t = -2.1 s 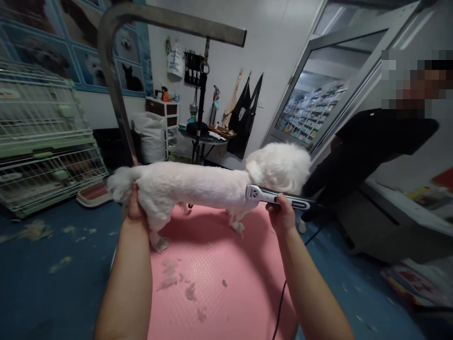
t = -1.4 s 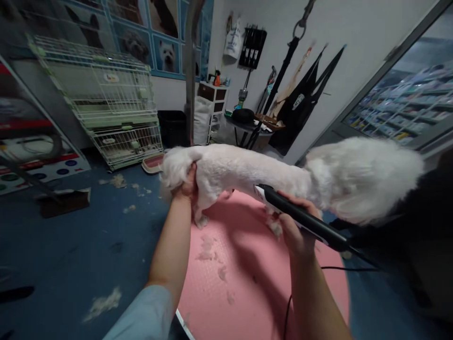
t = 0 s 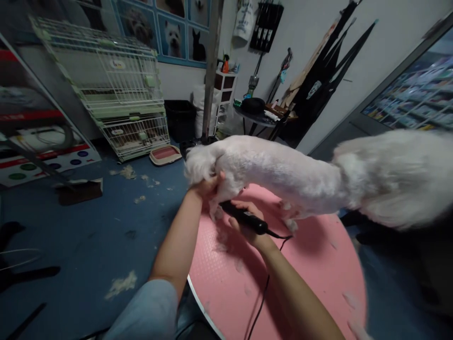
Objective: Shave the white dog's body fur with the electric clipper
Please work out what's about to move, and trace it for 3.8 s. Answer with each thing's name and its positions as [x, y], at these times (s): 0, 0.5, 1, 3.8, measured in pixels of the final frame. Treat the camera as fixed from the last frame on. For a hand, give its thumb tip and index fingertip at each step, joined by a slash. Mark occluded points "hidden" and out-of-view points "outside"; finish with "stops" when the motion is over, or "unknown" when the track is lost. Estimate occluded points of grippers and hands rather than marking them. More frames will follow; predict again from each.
black and silver electric clipper: [243, 217] [232, 233] [282, 290] [348, 299]
white dog: [299, 176] [298, 177] [281, 171] [343, 190]
left hand: [226, 168]/[234, 168] [242, 181]/[243, 183] [225, 196]/[221, 191] [333, 238]/[316, 235]
right hand: [233, 217]/[239, 208] [221, 229]/[224, 218] [270, 291]/[276, 276] [343, 285]/[338, 286]

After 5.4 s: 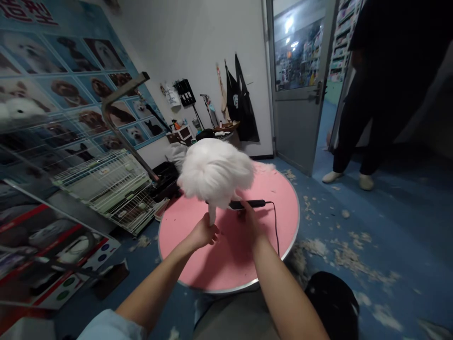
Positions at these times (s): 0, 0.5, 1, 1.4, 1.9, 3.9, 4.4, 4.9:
black and silver electric clipper: [246, 204] [237, 209] [236, 213] [234, 209] [235, 206] [280, 207] [299, 227] [268, 199]
white dog: [215, 172] [210, 169] [215, 165] [224, 162] [217, 166] hidden hidden [193, 170]
left hand: [215, 229]/[214, 219] [219, 237]/[216, 222] [215, 236]/[215, 223] stops
right hand: [241, 199]/[238, 206] [233, 203]/[234, 211] [233, 207]/[234, 217] [230, 206]/[229, 206] [231, 203]/[230, 207] [271, 204]/[276, 205] [296, 221]/[298, 217] [251, 201]/[262, 195]

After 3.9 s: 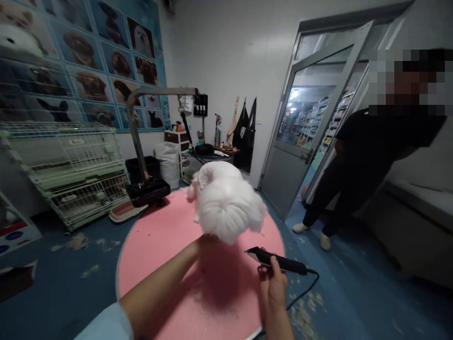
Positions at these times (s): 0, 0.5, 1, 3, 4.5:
black and silver electric clipper: [277, 262] [294, 291] [272, 251] [227, 284] [218, 248]
white dog: hidden hidden [205, 195] [216, 210] [219, 206]
right hand: [270, 256]/[271, 256] [294, 285]/[292, 278] [256, 249]/[264, 244] [211, 284]/[215, 274] [205, 256]/[213, 235]

